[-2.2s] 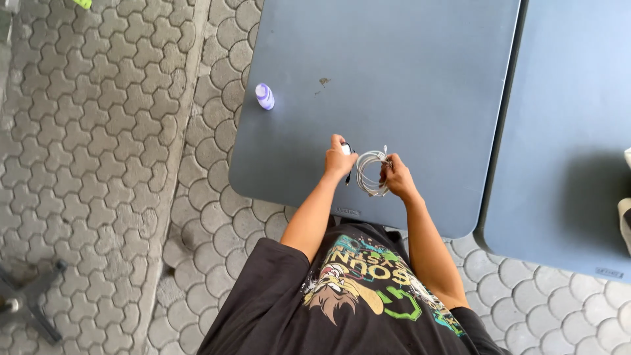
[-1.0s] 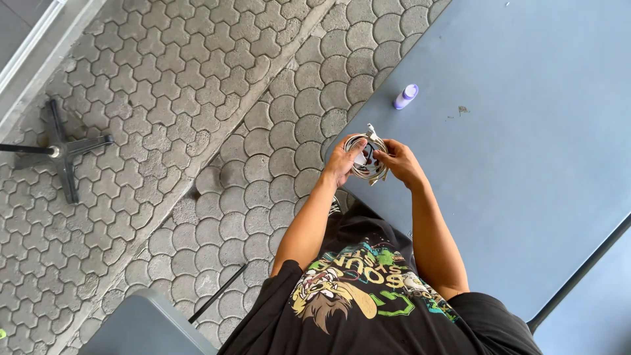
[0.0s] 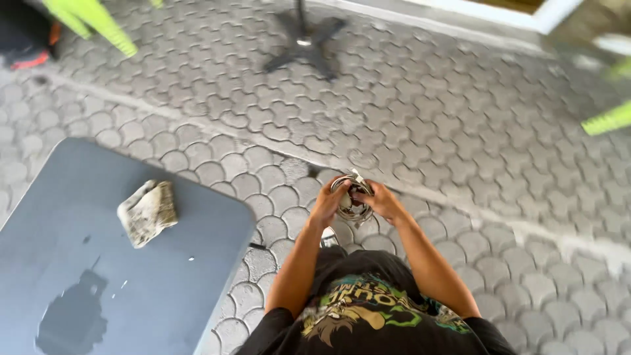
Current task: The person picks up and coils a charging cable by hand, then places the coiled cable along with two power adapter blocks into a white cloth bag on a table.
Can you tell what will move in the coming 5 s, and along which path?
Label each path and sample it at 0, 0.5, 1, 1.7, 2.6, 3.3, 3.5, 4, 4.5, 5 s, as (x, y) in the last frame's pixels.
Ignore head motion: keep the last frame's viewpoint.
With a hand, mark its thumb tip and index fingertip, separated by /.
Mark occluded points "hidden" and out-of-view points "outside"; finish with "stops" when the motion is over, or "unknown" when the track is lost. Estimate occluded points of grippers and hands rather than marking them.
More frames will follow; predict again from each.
coiled cable bundle with adapter: (352, 197) (244, 107) (163, 30) outside outside outside outside outside outside outside
left hand: (351, 181)/(349, 175) (259, 115)/(256, 116) (188, 55)/(185, 60) outside outside outside outside outside outside outside
right hand: (348, 196)/(351, 187) (269, 140)/(263, 127) (202, 68)/(194, 63) outside outside outside outside outside outside outside

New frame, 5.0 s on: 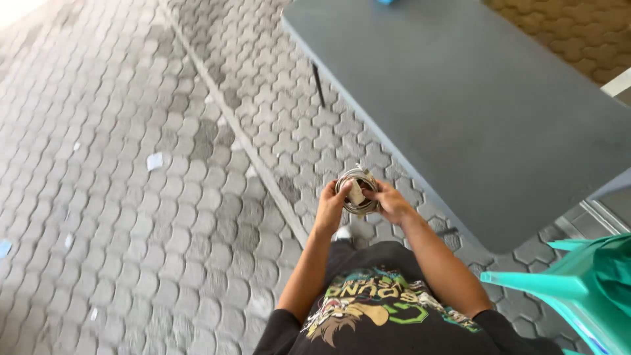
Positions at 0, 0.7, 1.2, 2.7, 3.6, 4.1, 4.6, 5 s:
coiled cable bundle with adapter: (357, 190) (383, 43) (398, 15) outside hidden hidden hidden hidden
left hand: (352, 182)/(349, 180) (382, 65)/(378, 64) (395, 36)/(390, 42) (403, 111)/(413, 117) outside outside outside outside
right hand: (364, 191)/(362, 183) (382, 80)/(388, 77) (394, 59)/(400, 62) (402, 139)/(415, 150) outside outside outside unknown

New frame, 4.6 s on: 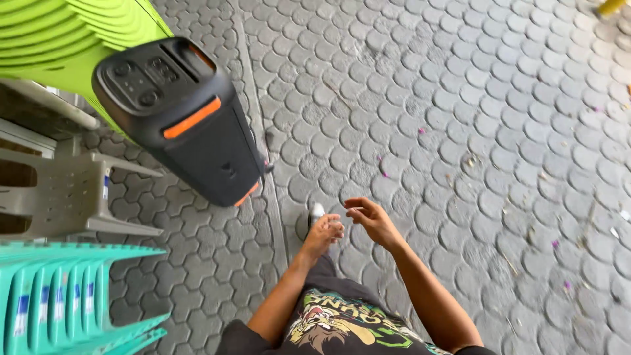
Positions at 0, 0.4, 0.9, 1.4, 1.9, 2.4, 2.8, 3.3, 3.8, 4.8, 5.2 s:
left hand: (339, 223)/(337, 217) (295, 63)/(294, 63) outside outside outside outside outside outside outside outside outside
right hand: (350, 211)/(346, 201) (313, 53)/(309, 50) outside outside outside outside outside outside outside outside outside

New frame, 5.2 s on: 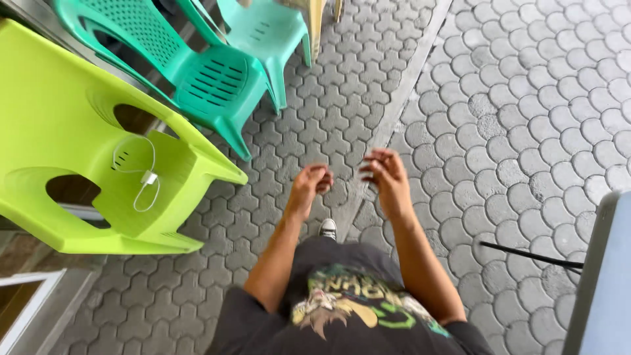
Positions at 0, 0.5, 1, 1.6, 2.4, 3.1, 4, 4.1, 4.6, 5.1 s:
small white power adapter: hidden outside outside outside outside (297, 61) (147, 221) (131, 232) (107, 250) (133, 263)
white charger with attached white cable: (149, 178) (149, 178) (149, 178) (149, 178) (149, 178) (149, 178) (151, 183) (157, 180) (172, 200) (109, 282)
left hand: (322, 170)/(325, 167) (360, 58)/(359, 56) (315, 14)/(310, 18) outside outside/(295, 5) (288, 65)/(289, 81) (136, 242)/(140, 235) (123, 253)/(129, 242) (97, 267)/(110, 255) (122, 290)/(131, 277)
right hand: (374, 162)/(375, 150) (416, 63)/(418, 65) outside outside outside (265, 46)/(254, 58) (159, 194)/(140, 185) (154, 189)/(133, 178) (175, 204)/(167, 206) (127, 274)/(119, 299)

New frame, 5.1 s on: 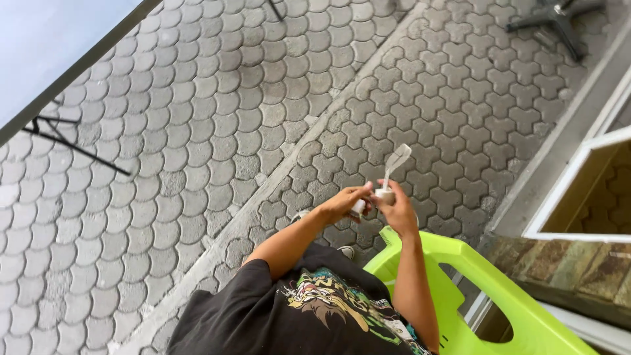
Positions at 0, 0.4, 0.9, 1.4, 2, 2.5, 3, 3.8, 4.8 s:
small white power adapter: (358, 207) hidden hidden hidden outside hidden hidden outside hidden
white charger with attached white cable: (385, 195) (268, 141) (133, 56) outside outside outside outside outside outside
left hand: (371, 185)/(371, 198) (289, 134)/(290, 143) (201, 96)/(187, 59) (161, 1)/outside outside outside outside outside outside
right hand: (367, 199)/(379, 180) (275, 156)/(291, 128) (205, 77)/(207, 71) (203, 69)/(204, 72) outside outside outside outside outside

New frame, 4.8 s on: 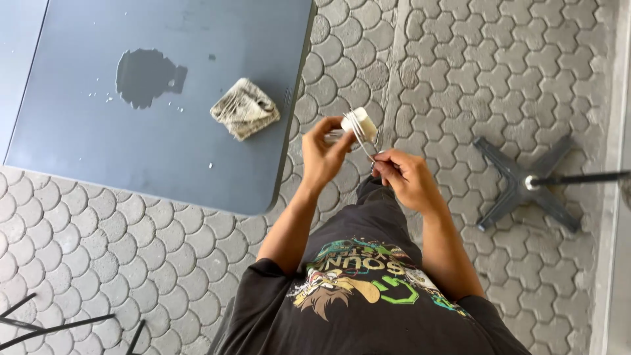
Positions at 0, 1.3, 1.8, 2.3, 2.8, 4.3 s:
white charger with attached white cable: (359, 125) outside outside outside outside outside
left hand: (356, 130)/(350, 120) outside outside outside outside outside
right hand: (376, 164)/(370, 162) outside outside outside outside outside

